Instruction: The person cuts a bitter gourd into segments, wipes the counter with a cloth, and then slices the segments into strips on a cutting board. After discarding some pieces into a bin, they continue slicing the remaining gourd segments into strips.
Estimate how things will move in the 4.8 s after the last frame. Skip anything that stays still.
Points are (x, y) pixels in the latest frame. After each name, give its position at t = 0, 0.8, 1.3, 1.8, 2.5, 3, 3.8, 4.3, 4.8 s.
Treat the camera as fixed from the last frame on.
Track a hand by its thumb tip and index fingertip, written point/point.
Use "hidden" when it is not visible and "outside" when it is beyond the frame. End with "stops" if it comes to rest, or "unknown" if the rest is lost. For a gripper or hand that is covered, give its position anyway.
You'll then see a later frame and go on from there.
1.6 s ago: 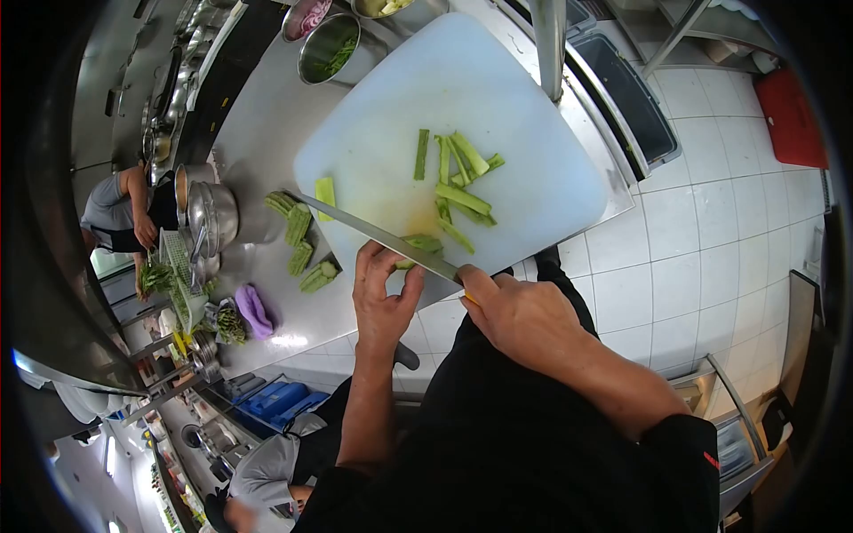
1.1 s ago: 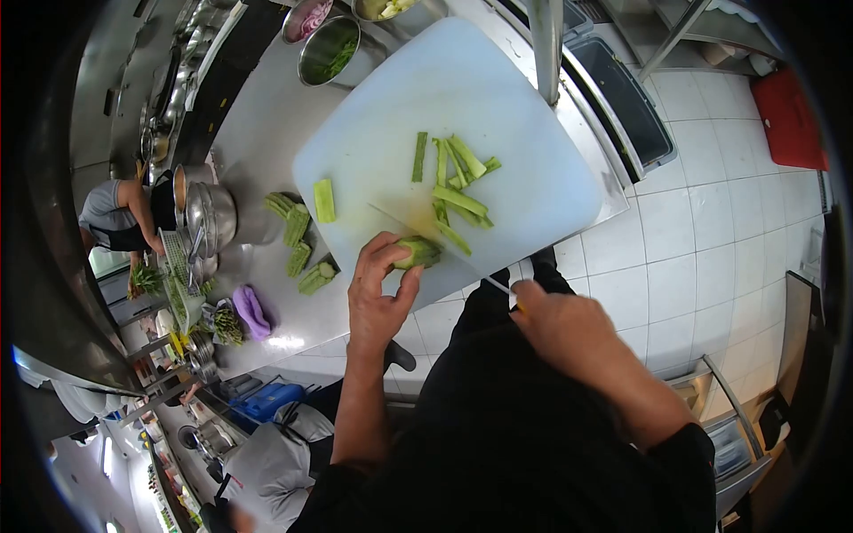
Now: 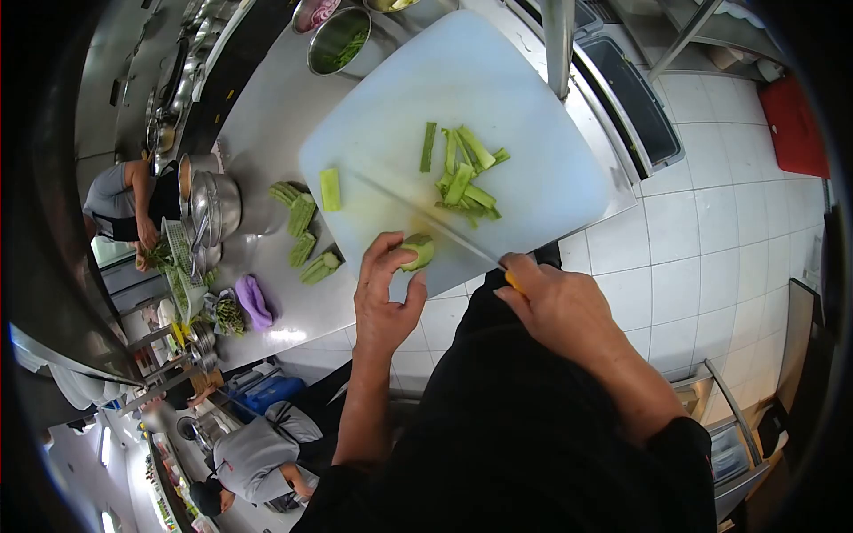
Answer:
knife with orange handle: (453, 236) (462, 247) (414, 258) (427, 251) (451, 234) (390, 264) (373, 274) (418, 259) (404, 264)
green gourd segment: (416, 251) (412, 254) (411, 256) (410, 259) (404, 253) (405, 252) (398, 256) (395, 259) (390, 262)
left hand: (419, 273)/(412, 253) (411, 272)/(404, 256) (415, 272)/(405, 258) (410, 274)/(404, 260) (401, 278)/(397, 261) (404, 277)/(393, 265) (400, 277)/(385, 260) (402, 276)/(388, 265) (397, 276)/(380, 261)
right hand: (502, 295)/(515, 270) (511, 304)/(525, 285) (480, 303)/(489, 285) (486, 303)/(500, 280) (499, 297)/(512, 275) (468, 295)/(469, 276) (450, 300)/(452, 279) (490, 290)/(497, 276) (471, 297)/(469, 272)

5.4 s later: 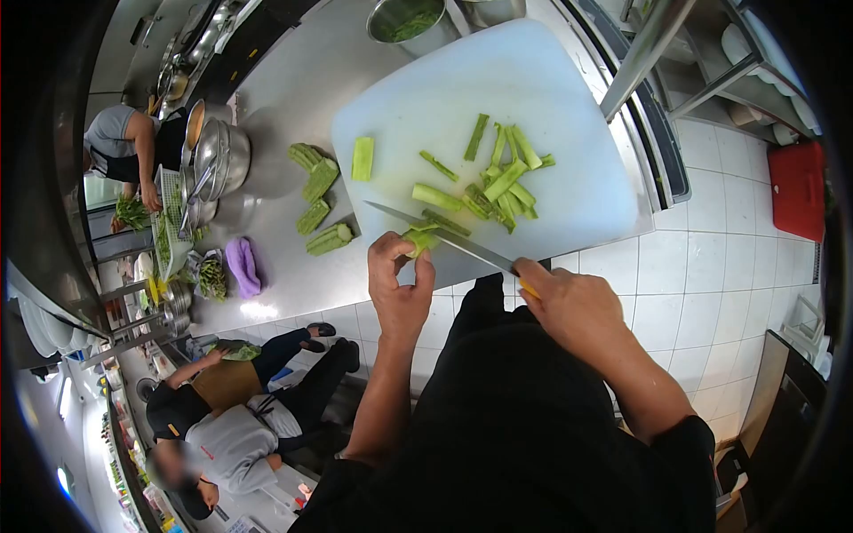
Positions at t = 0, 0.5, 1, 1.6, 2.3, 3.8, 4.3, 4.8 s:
knife with orange handle: (464, 244) (403, 241) (464, 243) (506, 191) (563, 204) (681, 180) (695, 261) (723, 232)
green gourd segment: (421, 240) (422, 235) (421, 236) (368, 205) (396, 176) stops
bunch of gourd peel strips: (500, 177) (500, 177) (500, 177) (500, 177) (518, 152) (647, 158) stops
left hand: (424, 255)/(409, 241) (419, 254)/(408, 234) (421, 252)/(408, 236) (371, 229)/(353, 220) (549, 182)/(509, 120) (476, 117)/(465, 86) (594, 201)/(599, 171) unknown
right hand: (526, 292)/(530, 274) (479, 283)/(483, 258) (527, 289)/(535, 273) (560, 278)/(569, 251) (583, 267)/(592, 224) (682, 219)/(685, 193) (694, 309)/(699, 282) (718, 294)/(718, 272)

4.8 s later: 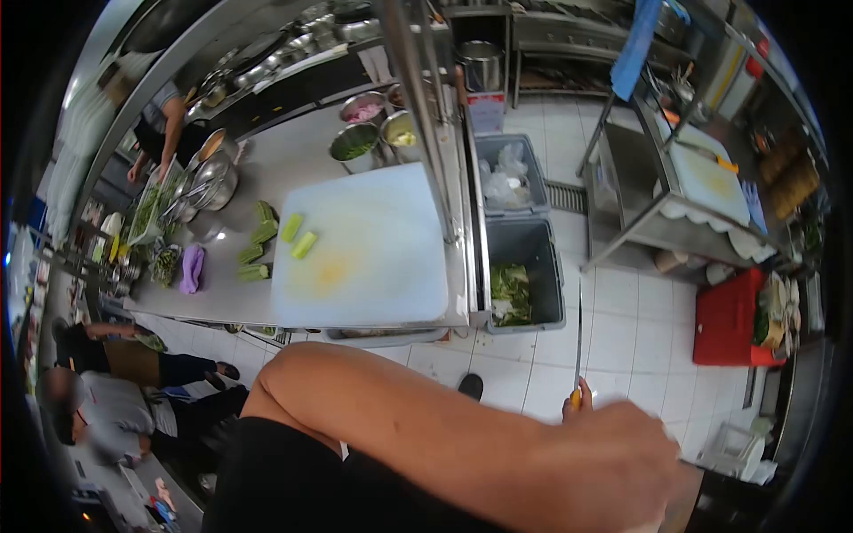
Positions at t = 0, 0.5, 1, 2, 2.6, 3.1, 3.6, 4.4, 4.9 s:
knife with orange handle: (578, 349) (493, 333) (400, 269) (372, 259) (376, 279) (368, 273) (336, 274) (323, 271) (347, 302)
green gourd segment: (264, 232) (264, 232) (264, 232) (332, 279) (342, 255) (327, 274) (329, 281) stops
left hand: (609, 512)/(636, 484) outside (152, 277)/(194, 254) (326, 293)/(326, 263) (338, 272)/(340, 235) (330, 284)/(336, 257) (326, 293)/(324, 273) (320, 293)/(323, 278) (323, 297)/(325, 280)
right hand: (566, 404)/(571, 385) (523, 390)/(524, 369) (425, 334)/(435, 312) (369, 317)/(384, 300) (374, 331)/(393, 320) (368, 333)/(387, 324) (346, 327)/(359, 309) (346, 337)/(350, 314) (359, 356)/(368, 349)

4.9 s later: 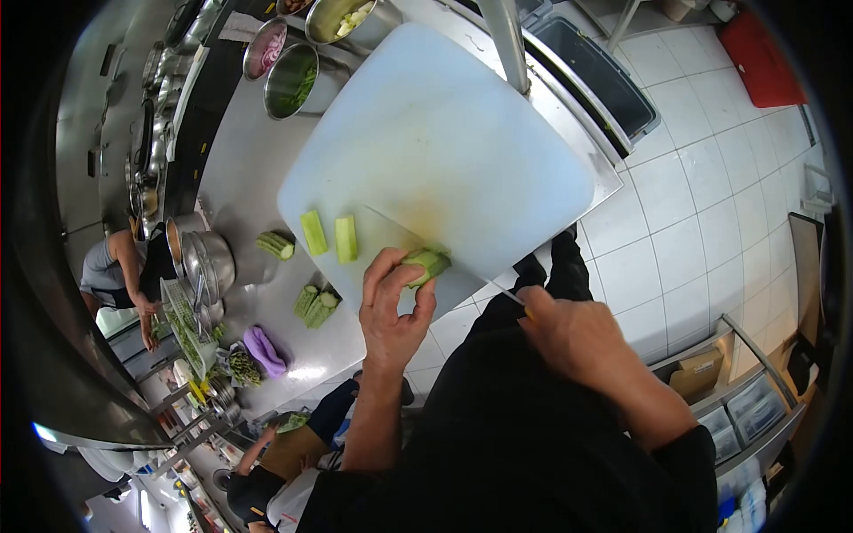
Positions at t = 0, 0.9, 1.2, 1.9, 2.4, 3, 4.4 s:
knife with orange handle: (460, 265) (404, 263) (460, 265) (396, 273) (438, 252) (382, 288) (392, 287)
green gourd segment: (346, 239) (346, 239) (346, 239) (346, 239) (348, 210) (333, 206) (333, 206)
left hand: (427, 284)/(415, 268) (422, 288)/(413, 276) (425, 288)/(415, 275) (415, 295)/(411, 284) (418, 301)/(406, 286) (418, 297)/(407, 275) (411, 305)/(405, 285)
right hand: (529, 321)/(532, 303) (487, 315)/(481, 281) (527, 315)/(534, 299) (486, 311)/(480, 283) (513, 305)/(521, 283) (483, 315)/(475, 289) (490, 316)/(477, 290)

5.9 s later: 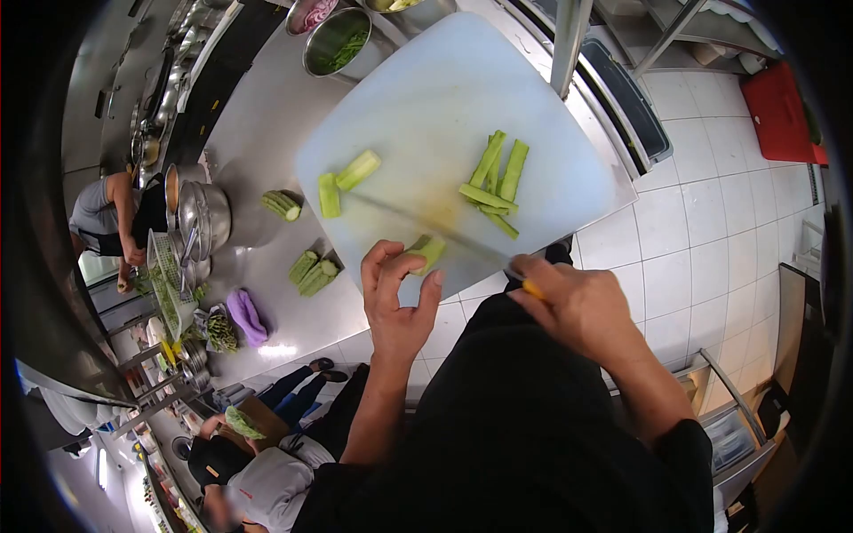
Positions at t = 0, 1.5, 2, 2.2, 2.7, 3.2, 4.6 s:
knife with orange handle: (460, 243) (407, 244) (469, 234) (405, 252) (494, 255) (502, 213) (482, 204)
green gourd segment: (357, 171) (357, 171) (357, 171) (357, 171) (357, 171) hidden (292, 277)
pale peeled gourd segment: (329, 195) (329, 195) (329, 195) (329, 195) (329, 195) hidden (285, 292)
green gourd segment: (424, 253) (432, 244) (432, 249) (434, 248) (424, 249) (362, 165) (306, 208)
left hand: (426, 277)/(419, 259) (429, 269)/(419, 252) (432, 269)/(427, 252) (428, 269)/(425, 255) (418, 268)/(404, 250) (365, 181)/(348, 162) (284, 284)/(265, 261)
right hand: (520, 293)/(531, 269) (493, 288)/(493, 266) (529, 296)/(543, 274) (488, 305)/(495, 275) (543, 313)/(561, 295) (553, 279)/(573, 262) (538, 263)/(550, 237)

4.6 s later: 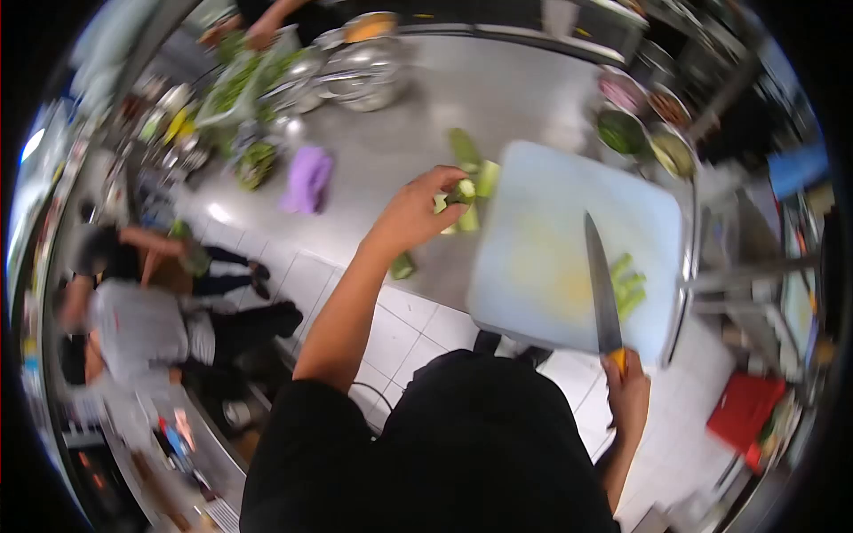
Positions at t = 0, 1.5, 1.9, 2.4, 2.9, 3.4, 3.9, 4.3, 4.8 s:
knife with orange handle: (605, 304) (552, 284) (559, 286) (583, 317) (563, 281) (574, 304) (572, 287) (574, 301) (586, 299)
green gourd segment: (462, 213) (483, 213) stops
left hand: (461, 212)/(462, 180) (542, 311)/(561, 293) (546, 311)/(556, 298) (551, 312)/(562, 297) (548, 308)/(563, 295) (554, 312)/(568, 299) (554, 309)/(572, 295) (553, 311)/(569, 298) (555, 314)/(571, 302)
right hand: (608, 362)/(620, 353) (570, 352)/(587, 327) (576, 353)/(587, 340) (589, 373)/(599, 369) (579, 350)/(590, 338) (588, 362)/(597, 360) (581, 353)/(592, 342) (577, 364)/(585, 365) (588, 356)/(599, 356)

